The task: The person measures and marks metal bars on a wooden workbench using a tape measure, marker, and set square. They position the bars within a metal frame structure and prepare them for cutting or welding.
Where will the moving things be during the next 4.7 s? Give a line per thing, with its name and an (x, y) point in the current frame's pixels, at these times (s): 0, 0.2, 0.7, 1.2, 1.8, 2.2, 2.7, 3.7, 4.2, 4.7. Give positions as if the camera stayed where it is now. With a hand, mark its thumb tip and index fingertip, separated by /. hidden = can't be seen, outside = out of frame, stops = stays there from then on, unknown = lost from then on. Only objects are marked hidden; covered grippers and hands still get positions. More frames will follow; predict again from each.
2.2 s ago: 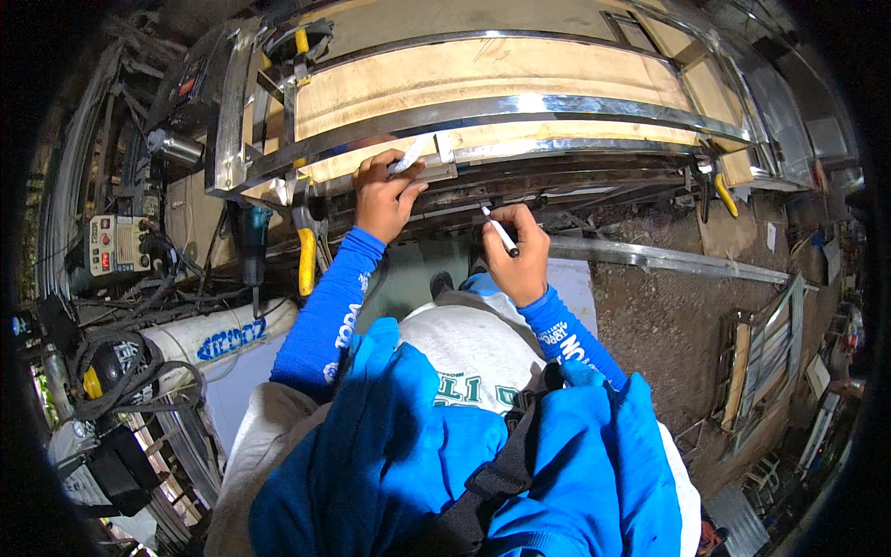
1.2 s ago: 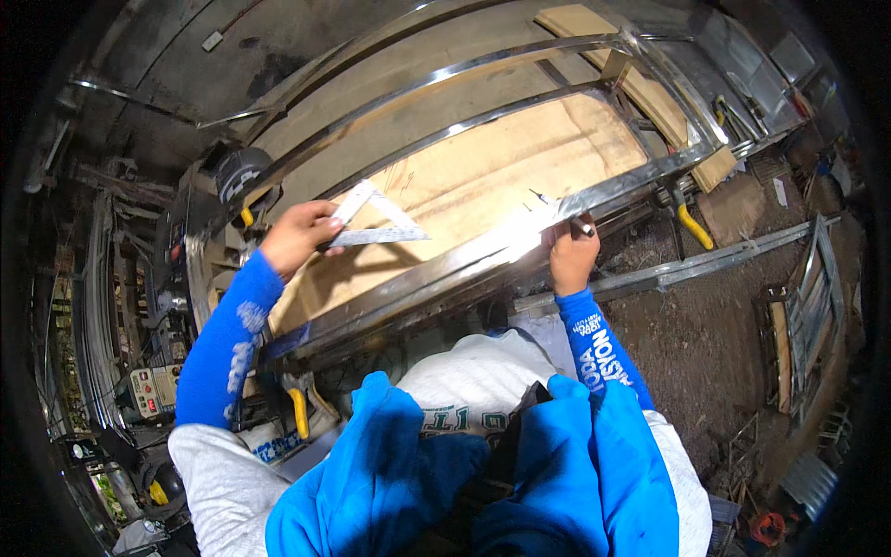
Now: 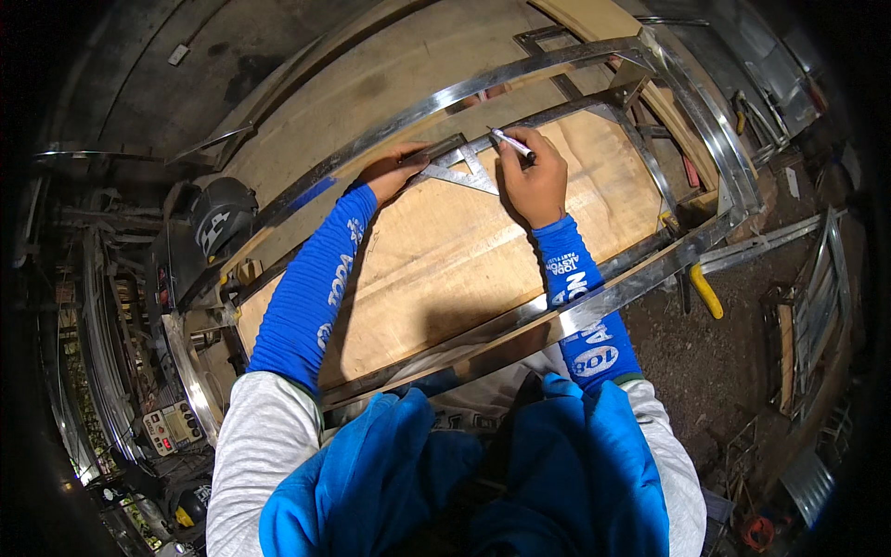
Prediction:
metal triangular set square: (461, 166) (463, 165) (462, 165) (461, 163) (461, 164) (454, 161) (372, 248) (212, 422) (243, 465) (250, 474)
white marker pen: (512, 143) (514, 143) (508, 146) (501, 150) (508, 154) (535, 147) (445, 192) (416, 223) (333, 478) (243, 517)
left hand: (427, 160)/(428, 149) (430, 158)/(431, 146) (431, 159)/(432, 146) (432, 160)/(434, 146) (432, 160)/(433, 146) (420, 158)/(421, 148) (373, 276)/(383, 252) (246, 450)/(237, 445) (271, 489)/(266, 485) (276, 493)/(266, 493)
right hand: (506, 144)/(511, 132) (509, 146)/(511, 132) (504, 149)/(504, 137) (494, 152)/(495, 140) (505, 153)/(505, 145) (526, 142)/(527, 133) (491, 175)/(466, 179) (415, 228)/(402, 211) (328, 486)/(335, 470) (244, 527)/(244, 507)

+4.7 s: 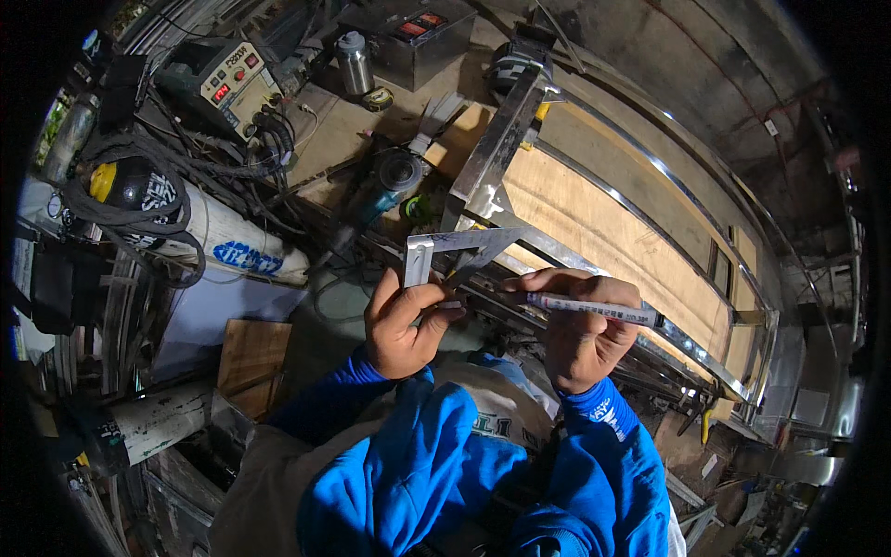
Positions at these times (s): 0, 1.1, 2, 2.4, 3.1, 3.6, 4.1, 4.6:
metal triangular set square: (452, 253) (441, 267) (464, 318) (416, 283) (400, 271) (483, 338) (498, 377) (308, 209)
white marker pen: (592, 309) (498, 312) (455, 351) (465, 366) (475, 365) (456, 378) (515, 451) (306, 259)
left hand: (450, 304)/(443, 292) (442, 318)/(439, 296) (434, 364)/(452, 338) (419, 330)/(412, 306) (399, 315)/(394, 298) (460, 377)/(463, 337) (429, 369)/(420, 357) (302, 218)/(284, 204)
right hand: (589, 321)/(581, 298) (483, 319)/(484, 314) (437, 365)/(476, 360) (447, 375)/(480, 368) (464, 372)/(479, 372) (457, 355)/(461, 370) (510, 390)/(509, 390) (669, 258)/(668, 257)

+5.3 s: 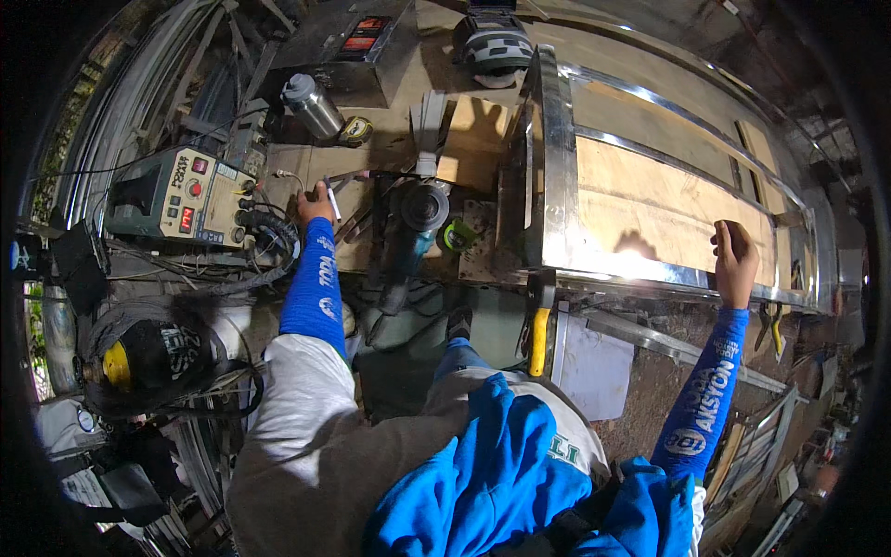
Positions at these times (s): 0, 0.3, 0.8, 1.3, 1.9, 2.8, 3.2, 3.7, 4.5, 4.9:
metal triangular set square: (315, 195) (346, 182) stops
white marker pen: (333, 203) (373, 182) stops
black TIG welding torch: (379, 202) (379, 202) (338, 223) (333, 300) (441, 472) (584, 467) (610, 475) (617, 465) (659, 460) (657, 465)
left hand: (328, 182)/(309, 189) (374, 233)/(364, 223) (342, 232)/(329, 227) (324, 315)/(307, 305) (466, 447)/(448, 443) (521, 419)/(519, 389) (521, 405)/(518, 387) (485, 402)/(482, 397) (485, 381)/(480, 378) (465, 387)/(466, 386)
right hand: (723, 229)/(717, 232) (724, 228)/(719, 228) (701, 207)/(702, 208) (721, 216)/(721, 219) (529, 447)/(512, 402) (556, 439)/(544, 426) (559, 432)/(551, 424) (572, 426)/(560, 413) (580, 416)/(568, 406) (573, 421)/(563, 415)

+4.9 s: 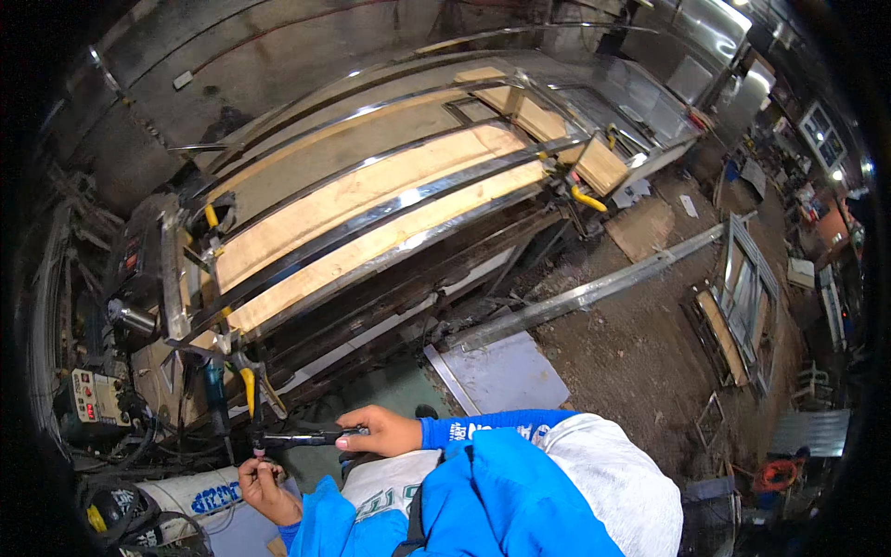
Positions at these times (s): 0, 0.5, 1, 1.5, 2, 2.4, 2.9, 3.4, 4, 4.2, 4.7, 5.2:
black TIG welding torch: (306, 439) (317, 435) (329, 422) (330, 428) (324, 419) (301, 415) (327, 38) (329, 115) (290, 132) stops
teal angle grinder: (214, 386) (214, 386) (214, 386) (214, 386) (214, 386) (214, 386) (214, 386) (214, 386) (214, 386) (214, 386) (229, 362) (215, 410)
left hand: (260, 462)/(259, 460) (270, 462)/(267, 460) (278, 453)/(275, 454) (284, 446)/(266, 443) (284, 448)/(275, 464) (266, 471)/(265, 487) (302, 497)/(304, 505) (342, 501)/(342, 499) (297, 467)/(291, 464) (298, 476)/(294, 471) (253, 387)/(225, 380) (244, 436)/(241, 419)
right hand: (338, 445)/(340, 444) (347, 440)/(344, 436) (359, 431)/(352, 426) (358, 435)/(349, 429) (356, 421)/(351, 417) (325, 411)/(330, 416) (317, 69)/(328, 80) (336, 126)/(347, 114) (308, 462)/(289, 451) (312, 459)/(297, 454) (246, 461)/(241, 455) (226, 427)/(223, 425)

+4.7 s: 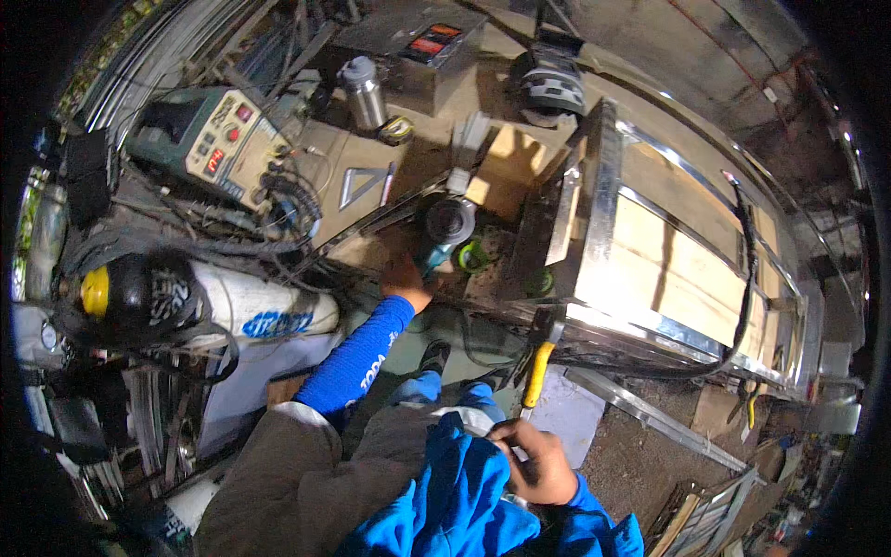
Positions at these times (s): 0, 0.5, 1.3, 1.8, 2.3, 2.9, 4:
teal angle grinder: (437, 244) (412, 304) (401, 322) (397, 326) (400, 328) (398, 330) (394, 332)
left hand: (435, 283)/(407, 249) (418, 350)/(418, 321) (421, 359)/(409, 330) (400, 351)/(368, 319) (396, 352)/(365, 322) stops
right hand: (494, 447)/(491, 438) (489, 392)/(485, 386) (424, 350)/(441, 313) (496, 350)/(489, 337) (487, 348)/(475, 329) (492, 351)/(479, 323) (486, 356)/(474, 328)

